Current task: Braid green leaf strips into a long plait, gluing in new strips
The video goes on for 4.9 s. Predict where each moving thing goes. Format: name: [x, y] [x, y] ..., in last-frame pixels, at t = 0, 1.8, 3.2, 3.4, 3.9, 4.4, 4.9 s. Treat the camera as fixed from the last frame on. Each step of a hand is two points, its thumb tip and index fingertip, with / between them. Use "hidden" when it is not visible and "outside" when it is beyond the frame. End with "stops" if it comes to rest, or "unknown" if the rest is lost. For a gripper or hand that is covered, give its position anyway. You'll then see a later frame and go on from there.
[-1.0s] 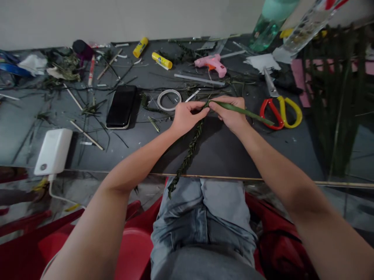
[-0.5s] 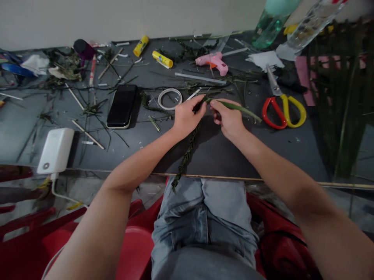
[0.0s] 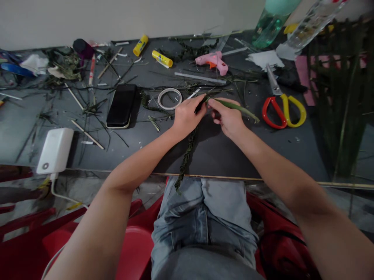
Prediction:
braided green leaf plait with loose strips: [191, 143] [188, 145] [185, 137] [185, 136] [190, 144] stops
left hand: [202, 105]/[208, 96] [210, 104]/[211, 99] [197, 91]/[197, 99] [194, 91]/[196, 97] [212, 102]/[213, 107] [205, 100]/[208, 102] [202, 99]/[204, 99]
right hand: [206, 98]/[208, 103] [206, 99]/[208, 102] [215, 88]/[217, 76] [214, 99]/[213, 93] [225, 83]/[221, 91] [208, 95]/[206, 98] [200, 102]/[202, 99]

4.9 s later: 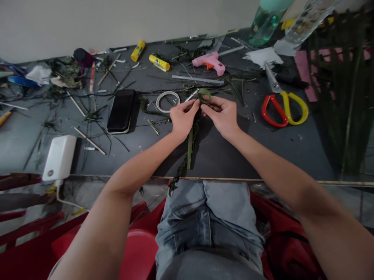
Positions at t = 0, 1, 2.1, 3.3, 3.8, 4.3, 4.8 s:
braided green leaf plait with loose strips: [192, 145] [190, 146] [179, 152] [181, 150] [180, 150] [183, 148] [184, 145]
left hand: [200, 100]/[201, 101] [204, 105]/[204, 105] [212, 124]/[211, 122] [212, 118]/[211, 119] [211, 119]/[209, 118] [211, 114]/[208, 117] [203, 104]/[203, 107]
right hand: [197, 104]/[199, 100] [203, 105]/[208, 93] [220, 87]/[215, 50] [206, 95]/[203, 100] [224, 107]/[226, 110] [213, 99]/[216, 108] [226, 88]/[222, 95]

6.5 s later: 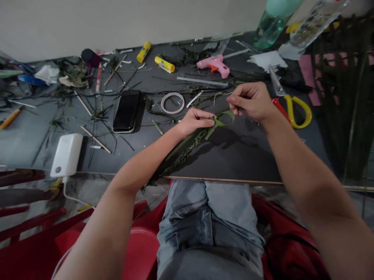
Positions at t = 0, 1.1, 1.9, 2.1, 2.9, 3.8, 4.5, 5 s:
braided green leaf plait with loose strips: [185, 152] [187, 148] [191, 148] [190, 150] [186, 148] [198, 151] [199, 153] [194, 153]
left hand: [219, 123]/[215, 124] [209, 108]/[210, 108] [216, 110]/[214, 112] [218, 112]/[216, 113] [208, 104]/[206, 104] [218, 110]/[218, 112] [225, 118]/[221, 121] [223, 122]/[219, 125]
right hand: [225, 101]/[231, 104] [213, 117]/[210, 90] [218, 105]/[215, 82] [223, 102]/[221, 88] [242, 72]/[230, 92] [221, 92]/[215, 87] [221, 93]/[212, 93] [215, 95]/[206, 104]

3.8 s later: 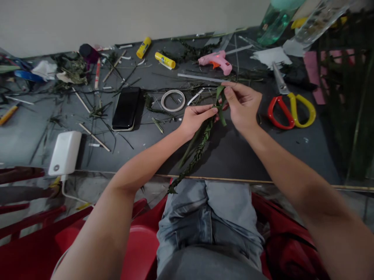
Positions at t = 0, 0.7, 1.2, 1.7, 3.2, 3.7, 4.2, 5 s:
left hand: [219, 108]/[219, 111] [226, 117]/[222, 120] [225, 120]/[220, 124] [222, 111]/[214, 119] [215, 104]/[216, 103] [215, 105]/[214, 98] [210, 101]/[209, 96] [212, 103]/[209, 97]
right hand: [223, 89]/[216, 84] [222, 90]/[213, 91] [216, 92]/[206, 102] [212, 100]/[205, 99] [210, 101]/[211, 98] [211, 102]/[213, 98] [209, 107]/[207, 100] [206, 106]/[213, 104]

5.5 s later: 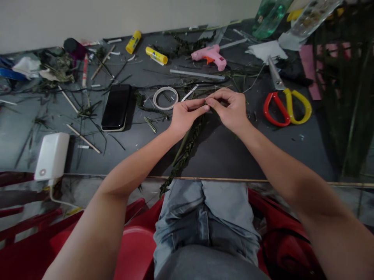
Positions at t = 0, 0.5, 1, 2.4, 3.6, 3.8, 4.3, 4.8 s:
braided green leaf plait with loose strips: [187, 148] [187, 149] [189, 145] [185, 146] [192, 146] [191, 146] [189, 146] [196, 152]
left hand: [213, 106]/[208, 102] [210, 105]/[208, 102] [207, 99]/[206, 98] [206, 100]/[202, 95] [204, 98]/[203, 97] [202, 97]/[201, 96] [199, 95]/[199, 95] [214, 105]/[211, 109]
right hand: [201, 100]/[205, 103] [201, 101]/[203, 101] [202, 99]/[205, 90] [201, 102]/[204, 99] [197, 106]/[207, 114] [198, 107]/[208, 114] [212, 91]/[211, 92] [211, 90]/[206, 97]

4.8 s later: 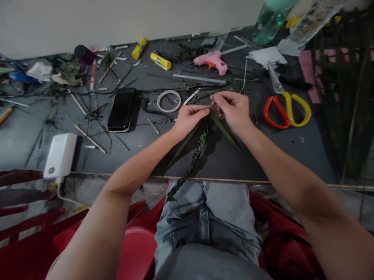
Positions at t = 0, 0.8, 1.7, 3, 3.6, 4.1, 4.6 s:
braided green leaf plait with loose strips: [198, 152] [188, 158] [192, 157] [196, 151] [206, 152] [205, 150] [202, 149]
left hand: [215, 108]/[213, 112] [212, 96]/[207, 116] [201, 90]/[205, 102] [209, 99]/[212, 107] [208, 106]/[208, 101] stops
right hand: [212, 94]/[208, 100] [207, 100]/[207, 103] [195, 117]/[202, 117] [205, 112]/[203, 114] [202, 110]/[210, 112] [212, 114]/[202, 112] [211, 112]/[202, 114]

